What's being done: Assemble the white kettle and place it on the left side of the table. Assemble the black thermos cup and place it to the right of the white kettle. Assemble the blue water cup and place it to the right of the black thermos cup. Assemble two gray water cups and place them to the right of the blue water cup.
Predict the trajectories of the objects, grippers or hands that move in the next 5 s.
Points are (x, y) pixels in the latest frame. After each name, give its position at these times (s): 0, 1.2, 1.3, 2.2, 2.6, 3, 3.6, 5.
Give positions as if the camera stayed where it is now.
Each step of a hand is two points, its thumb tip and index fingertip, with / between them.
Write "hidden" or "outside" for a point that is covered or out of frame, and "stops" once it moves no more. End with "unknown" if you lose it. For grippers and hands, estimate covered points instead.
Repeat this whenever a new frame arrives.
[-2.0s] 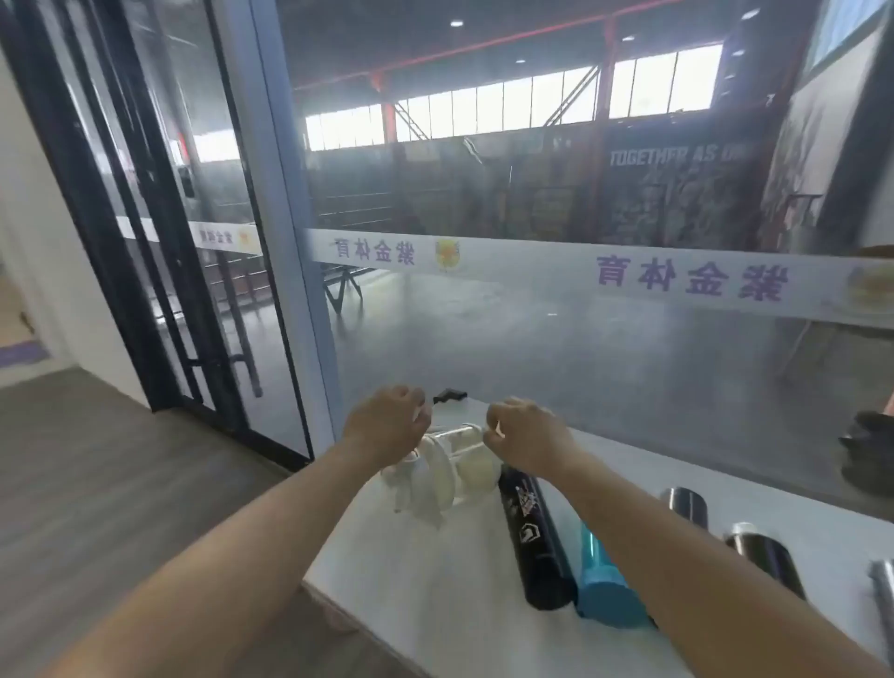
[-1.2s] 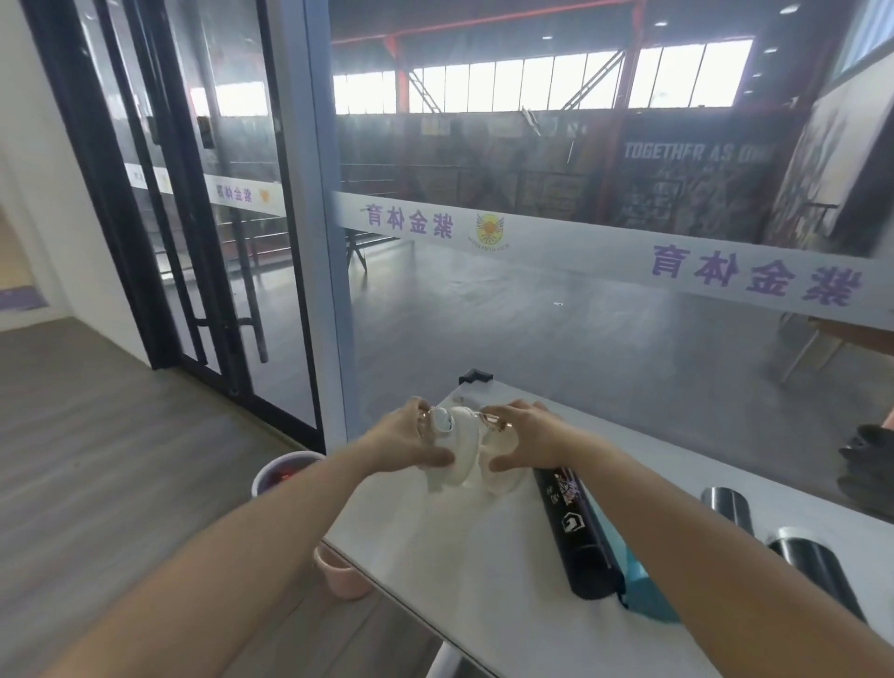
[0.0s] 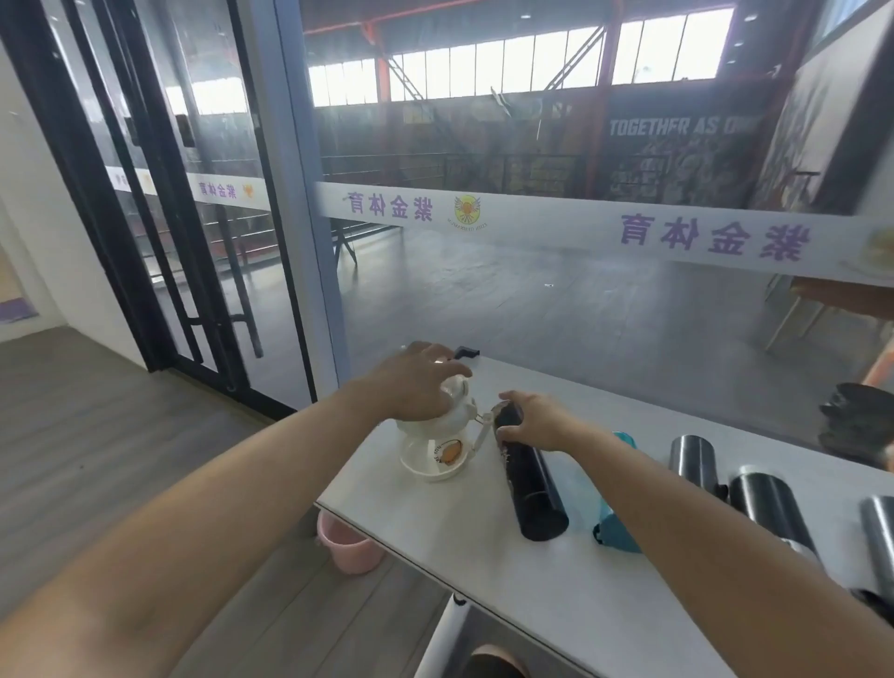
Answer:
white clear kettle bottle: (436, 431) (425, 414) stops
tall black thermos with gold pattern: (528, 475) (549, 432) (548, 427) (545, 419) stops
turquoise blue water cup: (615, 510) (615, 510) (615, 510) (615, 510) (634, 483) (651, 486) (636, 452) (632, 433)
gray water cup with strap: (694, 466) (694, 466) (694, 466) (694, 466) (694, 466) (694, 466) (694, 466) (741, 458)
black cup with silver band: (773, 517) (773, 517) (773, 517) (773, 517) (773, 517) (773, 517) (773, 517) (816, 522)
left hand: (456, 395)/(469, 371) (556, 428)/(539, 370) (553, 426)/(536, 362) (662, 519)/(635, 476) (673, 521)/(622, 473) (652, 483)/(638, 436) (680, 407)/(656, 395) (784, 489)/(776, 435)
right hand: (495, 431)/(501, 394) (544, 375)/(563, 359) (537, 372)/(556, 360) (704, 488)/(706, 512) (739, 516)/(732, 525) (677, 501)/(669, 474) (739, 483)/(734, 484) (822, 555)/(835, 507)

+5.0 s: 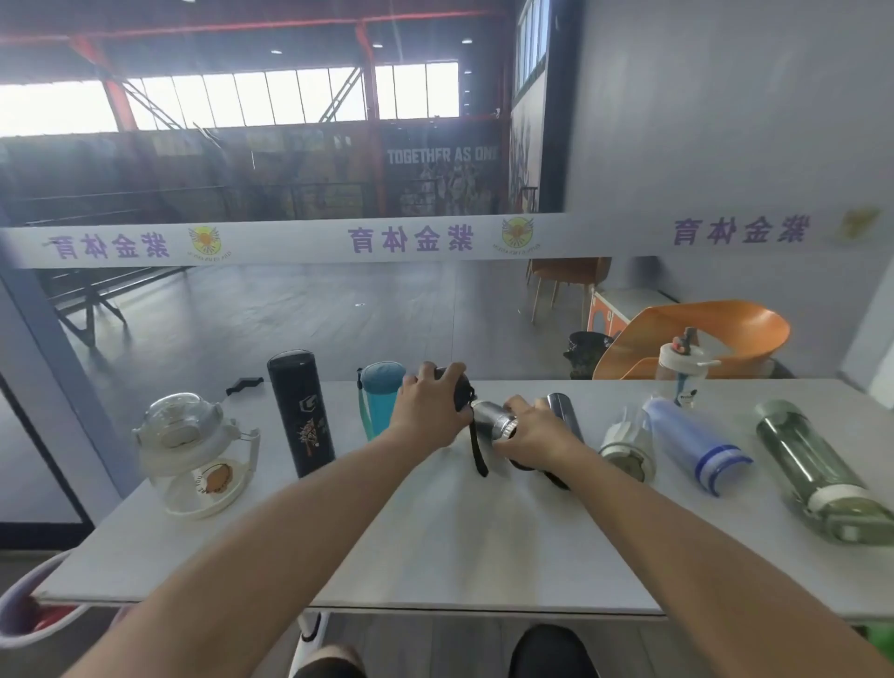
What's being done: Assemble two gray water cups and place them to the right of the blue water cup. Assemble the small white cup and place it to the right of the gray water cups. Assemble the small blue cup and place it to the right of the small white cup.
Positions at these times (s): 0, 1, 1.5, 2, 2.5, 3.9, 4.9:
gray water cup with strap: (458, 397) (439, 425) (438, 400) stops
black cup with silver band: (500, 424) (510, 415) (514, 403) stops
gray water cup with strap: (563, 424) (563, 424) (563, 424) (569, 430) (591, 432) (570, 396) (570, 396)
small white clear cup: (629, 445) (629, 445) (629, 445) (629, 445) (640, 445) (637, 424) (635, 440)
small lavender blue cup: (696, 445) (696, 445) (696, 445) (696, 445) (696, 445) (682, 452) (729, 427)
left hand: (468, 407)/(458, 372) (478, 365)/(469, 363) (564, 439)/(562, 433) (598, 481)/(594, 447) (595, 459)/(596, 424) (669, 395)/(667, 370) (681, 399)/(675, 383)
right hand: (496, 442)/(504, 409) (488, 386)/(502, 366) (607, 419)/(617, 435) (642, 437)/(648, 448) (626, 459)/(658, 429) (679, 467)/(688, 439) (704, 395)/(730, 383)

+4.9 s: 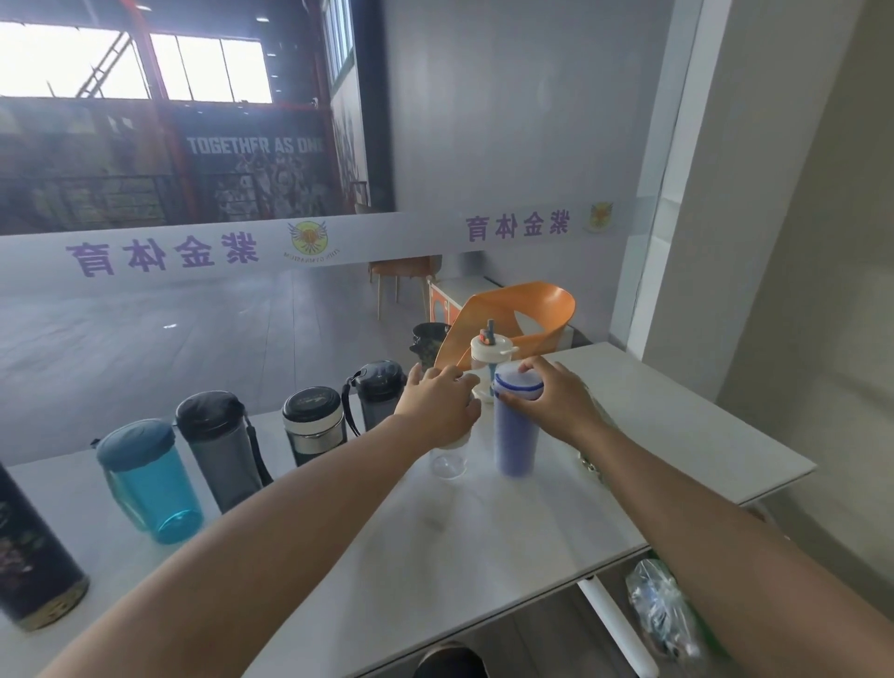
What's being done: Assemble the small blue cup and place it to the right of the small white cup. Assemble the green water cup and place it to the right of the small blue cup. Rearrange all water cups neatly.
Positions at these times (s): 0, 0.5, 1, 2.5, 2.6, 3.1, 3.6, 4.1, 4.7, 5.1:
tall black thermos with gold pattern: (28, 559) (28, 559) (28, 559) (28, 559) (28, 559) (28, 559) (28, 559) (28, 559) (28, 559) outside
small white clear cup: (448, 445) (442, 413) (442, 413) (442, 413) (442, 413) (442, 413) (442, 413) hidden hidden hidden
small lavender blue cup: (517, 419) (523, 429) hidden (512, 444) (512, 444) (512, 444) hidden hidden hidden hidden
green water bottle: (598, 436) (598, 436) (592, 425) (616, 414) (615, 420) (607, 435) hidden hidden hidden hidden
left hand: (480, 397)/(476, 380) (522, 404)/(530, 378) (544, 417)/(536, 383) (541, 395)/(532, 383) (524, 391)/(514, 382) (182, 404)/(177, 411) outside outside outside outside
right hand: (497, 390)/(519, 372) (549, 431)/(571, 375) (584, 470)/(615, 432) (599, 338)/(618, 321) (589, 323)/(599, 317) (268, 349)/(285, 371) outside outside outside outside

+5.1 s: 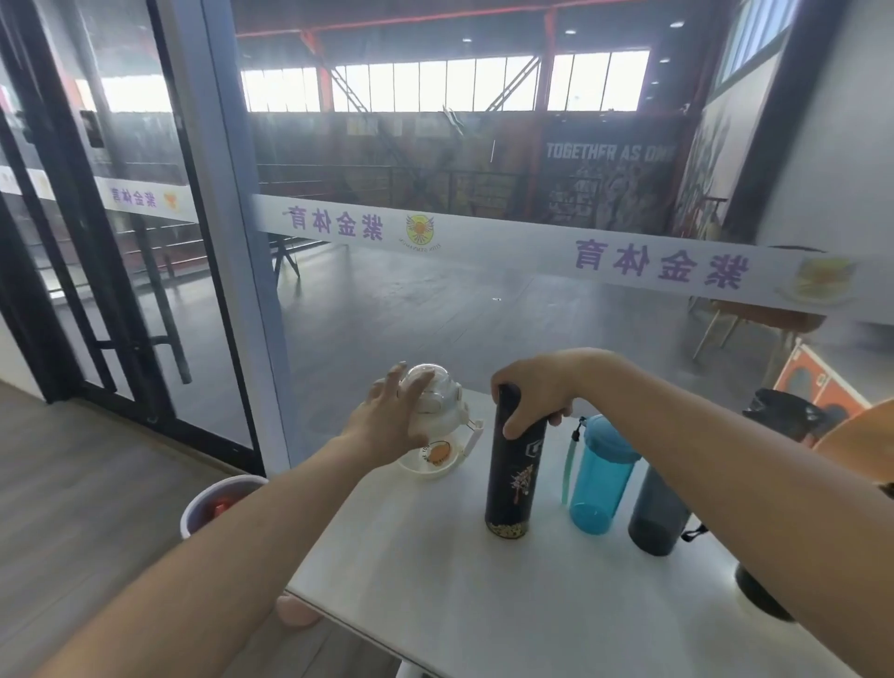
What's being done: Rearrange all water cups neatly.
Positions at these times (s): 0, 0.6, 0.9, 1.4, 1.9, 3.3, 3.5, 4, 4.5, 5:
white clear kettle bottle: (434, 421) (436, 423) (432, 424) (423, 418) (430, 380) (438, 363) stops
tall black thermos with gold pattern: (515, 461) (534, 449) (535, 440) (535, 440) (535, 440) (535, 440) (535, 440) (517, 415) (501, 365) (502, 361)
left hand: (429, 443)/(427, 372) (433, 440)/(429, 373) (420, 439)/(409, 374) (434, 445)/(395, 388) (425, 413)/(410, 384) (442, 378)/(445, 387) (478, 418)/(486, 411) (511, 465)/(502, 412) (502, 425)/(490, 385) (498, 422)/(487, 389)
right hand: (510, 431)/(508, 404) (520, 421)/(517, 375) (441, 379)/(441, 328) (422, 425)/(412, 362) (424, 384)/(425, 335) (492, 329)/(501, 341) (498, 392)/(508, 371) (522, 390)/(509, 354) (492, 334)/(495, 309) (493, 339)/(496, 305)

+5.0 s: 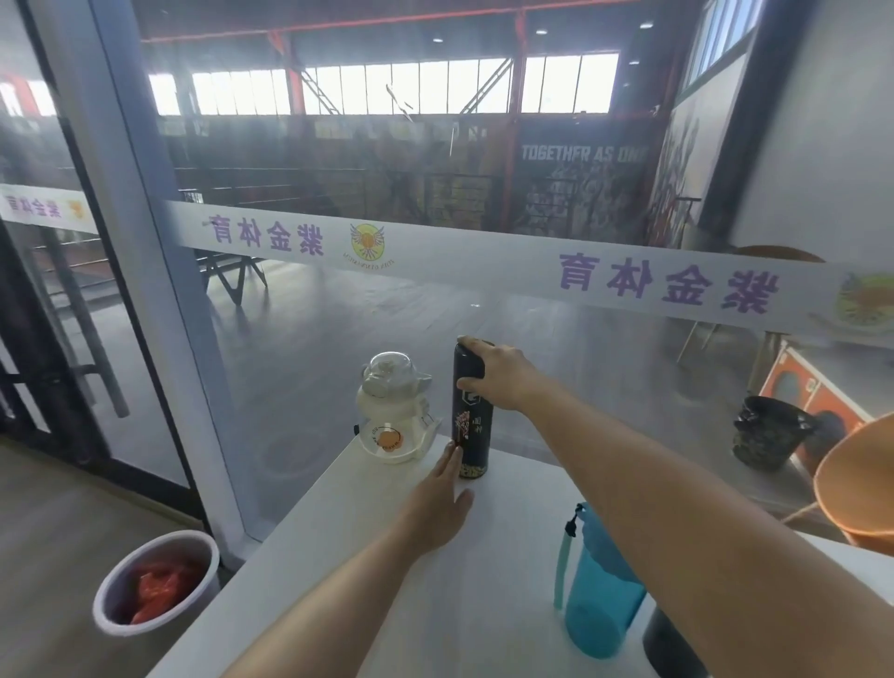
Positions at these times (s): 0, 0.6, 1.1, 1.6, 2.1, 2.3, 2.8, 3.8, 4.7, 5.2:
turquoise blue water cup: (603, 590) (603, 590) (613, 609) (564, 596) (557, 573) (552, 559) (548, 464) (543, 442) stops
gray water cup with strap: (670, 647) (670, 647) (670, 647) (670, 647) (670, 647) (670, 647) (670, 647) (670, 647) (672, 521) (637, 464)
left hand: (470, 488)/(456, 442) (527, 495)/(535, 474) (642, 561)/(644, 508) (627, 559)/(586, 482) (540, 580)/(533, 487) (556, 556)/(535, 493) (537, 507)/(525, 452) (564, 470)/(548, 500) (651, 566)/(636, 513) (617, 528)/(610, 477)
right hand: (460, 381)/(463, 337) (545, 373)/(550, 390) (691, 441)/(676, 444) (658, 479)/(635, 476) (559, 554)/(550, 489) (546, 540)/(539, 480) (545, 442)/(539, 405) (629, 410)/(636, 432) (685, 506)/(662, 435) (646, 449)/(624, 392)

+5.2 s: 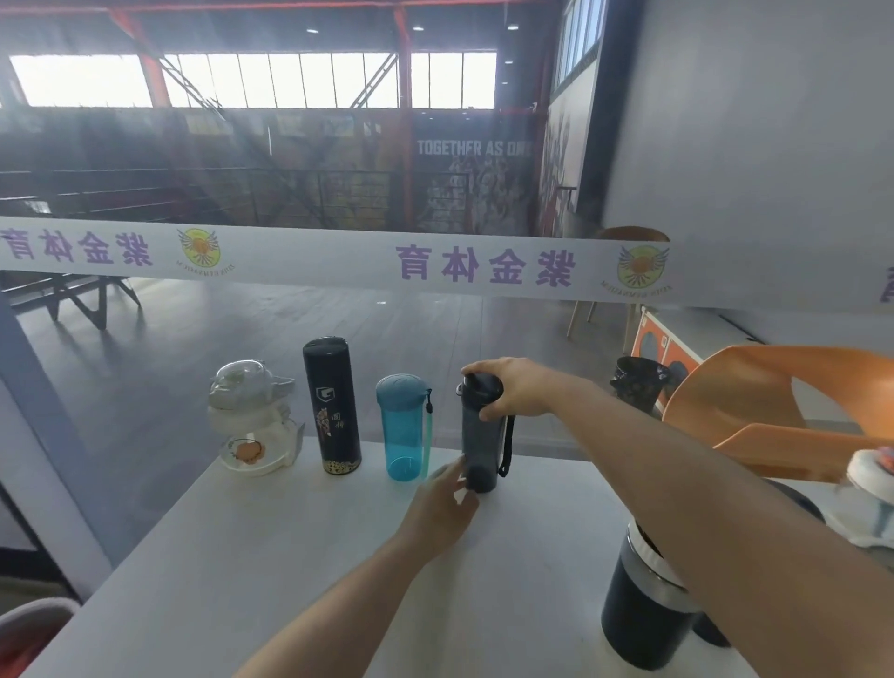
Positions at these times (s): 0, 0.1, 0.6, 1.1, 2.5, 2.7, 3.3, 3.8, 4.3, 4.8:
black cup with silver band: (651, 598) (651, 598) (651, 598) (712, 651) (595, 492) (582, 467) (582, 441) (585, 445) (603, 439) (603, 439)
gray water cup with strap: (747, 566) (747, 566) (747, 566) (747, 566) (747, 566) (747, 566) (747, 566) (747, 566) (747, 566) (728, 550)
left hand: (472, 493)/(465, 449) (473, 492)/(465, 448) (522, 517)/(517, 512) (709, 671)/(634, 552) (585, 519)/(572, 478) (569, 495)/(558, 460) (571, 466)/(561, 447) (573, 469)/(561, 451) (655, 490)/(648, 482) (665, 511)/(660, 494)
right hand: (483, 418)/(464, 369) (482, 417)/(464, 369) (578, 389)/(589, 402) (735, 579)/(645, 511) (604, 478)/(586, 421) (588, 454)/(577, 404) (594, 427)/(581, 383) (595, 431)/(584, 377) (687, 472)/(731, 467) (779, 512)/(721, 466)

